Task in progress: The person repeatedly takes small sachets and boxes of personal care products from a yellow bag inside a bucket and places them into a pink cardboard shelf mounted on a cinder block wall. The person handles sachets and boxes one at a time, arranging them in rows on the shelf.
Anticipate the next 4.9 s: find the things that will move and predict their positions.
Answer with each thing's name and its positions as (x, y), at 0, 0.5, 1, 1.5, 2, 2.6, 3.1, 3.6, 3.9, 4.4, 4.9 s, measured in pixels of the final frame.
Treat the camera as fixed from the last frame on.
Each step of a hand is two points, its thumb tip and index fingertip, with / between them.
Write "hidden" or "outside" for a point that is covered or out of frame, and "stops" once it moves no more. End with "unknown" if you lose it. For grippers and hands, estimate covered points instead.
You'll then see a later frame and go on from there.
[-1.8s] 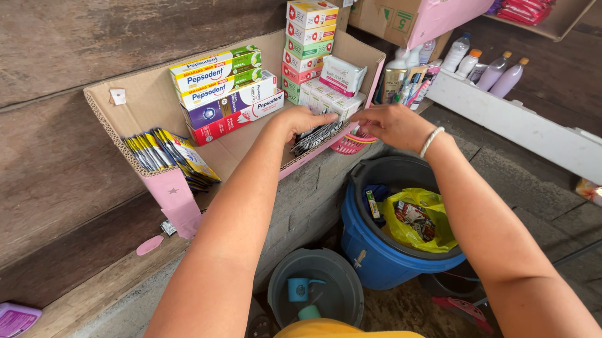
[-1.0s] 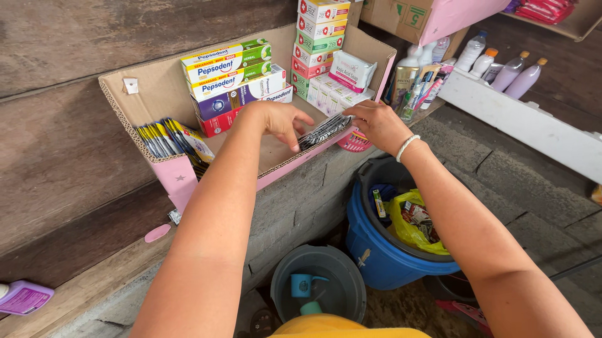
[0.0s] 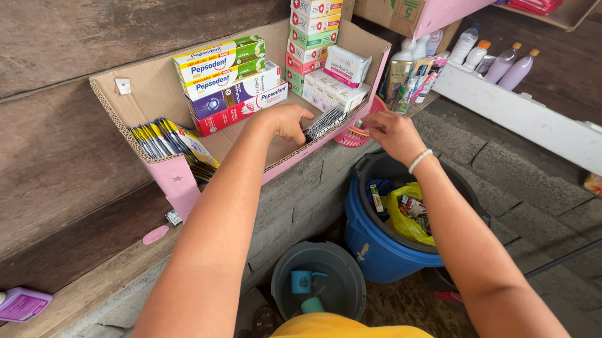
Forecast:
stack of black-and-white Pantene sachets: (325, 123) (324, 125) (324, 125) (332, 143) (347, 150) (347, 150) hidden hidden hidden hidden hidden
left hand: (299, 145)/(310, 115) (330, 297)/(337, 269) (319, 314)/(322, 289) (302, 313)/(305, 284) (297, 325)/(297, 299) (341, 297)/(337, 296) (363, 282)/(359, 283) (415, 300)/(409, 300) (427, 319)/(420, 316) outside (449, 311)/(444, 303)
right hand: (369, 131)/(365, 120) (361, 241)/(357, 240) (367, 256)/(363, 256) (354, 144)/(338, 123) (369, 218)/(365, 212) (438, 261)/(437, 256) (485, 255)/(489, 251) (447, 248)/(443, 244) (439, 249)/(434, 247) (431, 242)/(430, 240) (420, 238)/(417, 234)

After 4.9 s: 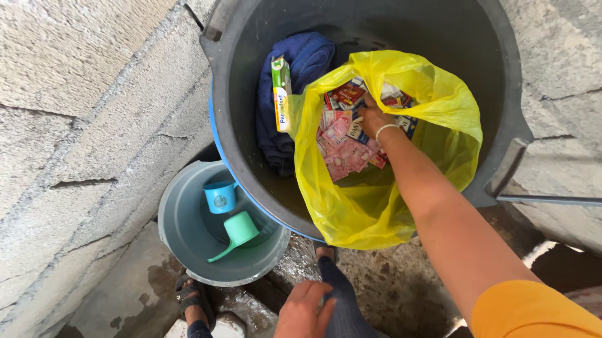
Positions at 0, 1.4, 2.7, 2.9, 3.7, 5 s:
bunch of blue Pantene sachets: hidden hidden (369, 142) (368, 155) (358, 144) hidden
left hand: (333, 302)/(329, 288) (346, 216)/(343, 210) (358, 191)/(340, 168) (367, 184)/(349, 155) (339, 182)/(342, 174) (338, 200)/(344, 200)
right hand: (361, 123)/(359, 114) (367, 145)/(359, 136) (372, 139)/(370, 128) (374, 149)/(368, 139) (359, 141)/(359, 135) (353, 156)/(346, 147)

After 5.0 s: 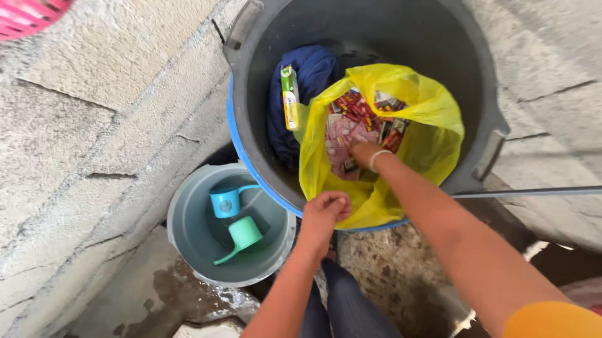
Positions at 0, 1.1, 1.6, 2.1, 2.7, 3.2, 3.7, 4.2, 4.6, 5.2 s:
bunch of blue Pantene sachets: hidden (384, 191) (386, 207) (346, 195) (348, 202) (344, 188) (347, 187) (349, 193) (350, 196) (352, 199)
left hand: (341, 194)/(346, 195) (373, 154)/(381, 147) (348, 166)/(365, 165) (341, 183)/(340, 170) (338, 187)/(342, 179) (319, 178)/(337, 166) (342, 176)/(343, 167) (343, 180)/(346, 173) (344, 183)/(347, 176) (346, 185)/(348, 177)
right hand: (354, 160)/(348, 152) (387, 189)/(389, 179) (381, 199)/(380, 189) (361, 166)/(359, 171) (358, 158)/(364, 153) (373, 153)/(373, 146) (373, 147)/(379, 149) (397, 136)/(396, 126) (394, 154)/(394, 126) (396, 135)/(390, 130)

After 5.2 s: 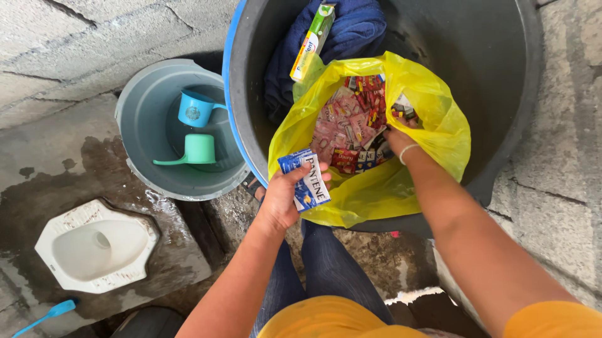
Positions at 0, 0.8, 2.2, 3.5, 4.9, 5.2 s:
bunch of blue Pantene sachets: (305, 179) (306, 176) (314, 173) (314, 181) (318, 185) (318, 187)
left hand: (307, 163)/(314, 156) (309, 162)/(316, 155) (313, 176)/(322, 150) (315, 178)/(323, 157) (319, 179)/(330, 158) (318, 182)/(328, 163)
right hand: (384, 139)/(382, 132) (363, 137)/(365, 130) (370, 131)/(376, 122) (374, 100)/(380, 84) (351, 140)/(355, 125) (348, 127)/(355, 103)

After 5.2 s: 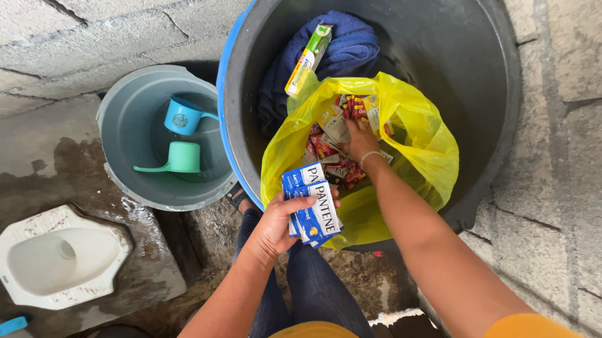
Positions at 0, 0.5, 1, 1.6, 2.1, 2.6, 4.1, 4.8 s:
bunch of blue Pantene sachets: (312, 205) (308, 206) (313, 206) (316, 207) (314, 205) (311, 208) (204, 173) outside
yellow-and-white sachet: (372, 114) (372, 114) (372, 114) (365, 129) (360, 141) hidden (281, 180) outside
left hand: (313, 200)/(323, 180) (310, 202)/(320, 182) (317, 201)/(326, 183) (319, 201)/(329, 185) (317, 200)/(328, 185) (314, 201)/(323, 188) (226, 151)/(226, 112) outside
right hand: (341, 145)/(349, 122) (376, 122)/(388, 106) (376, 114)/(386, 105) (340, 167)/(341, 155) (359, 143)/(359, 138) (329, 157)/(331, 151) (331, 137)/(310, 114) (74, 113)/(51, 63)

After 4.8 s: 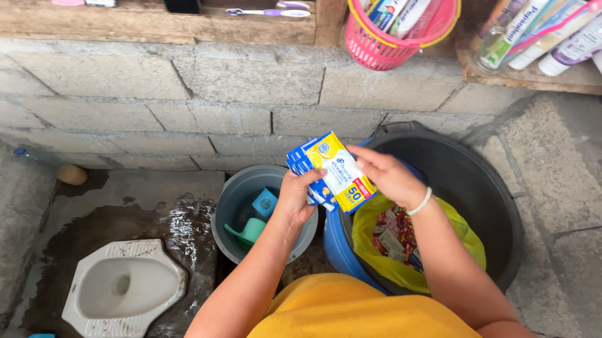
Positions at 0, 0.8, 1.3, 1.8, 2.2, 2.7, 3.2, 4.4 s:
bunch of blue Pantene sachets: (309, 176) (259, 141) (172, 90) (141, 127) (147, 146) (154, 141) (130, 111) (214, 89)
yellow-and-white sachet: (340, 173) (288, 134) (186, 41) outside outside outside outside hidden
left hand: (325, 171)/(324, 154) (271, 134)/(269, 118) (153, 69)/(158, 56) (118, 112)/(127, 100) (126, 135)/(133, 125) (135, 131)/(141, 122) (105, 105)/(119, 84) (187, 83)/(191, 73)
right hand: (358, 164)/(348, 151) (304, 125)/(299, 126) (206, 18)/(208, 27) outside outside outside outside (234, 47)/(234, 44)

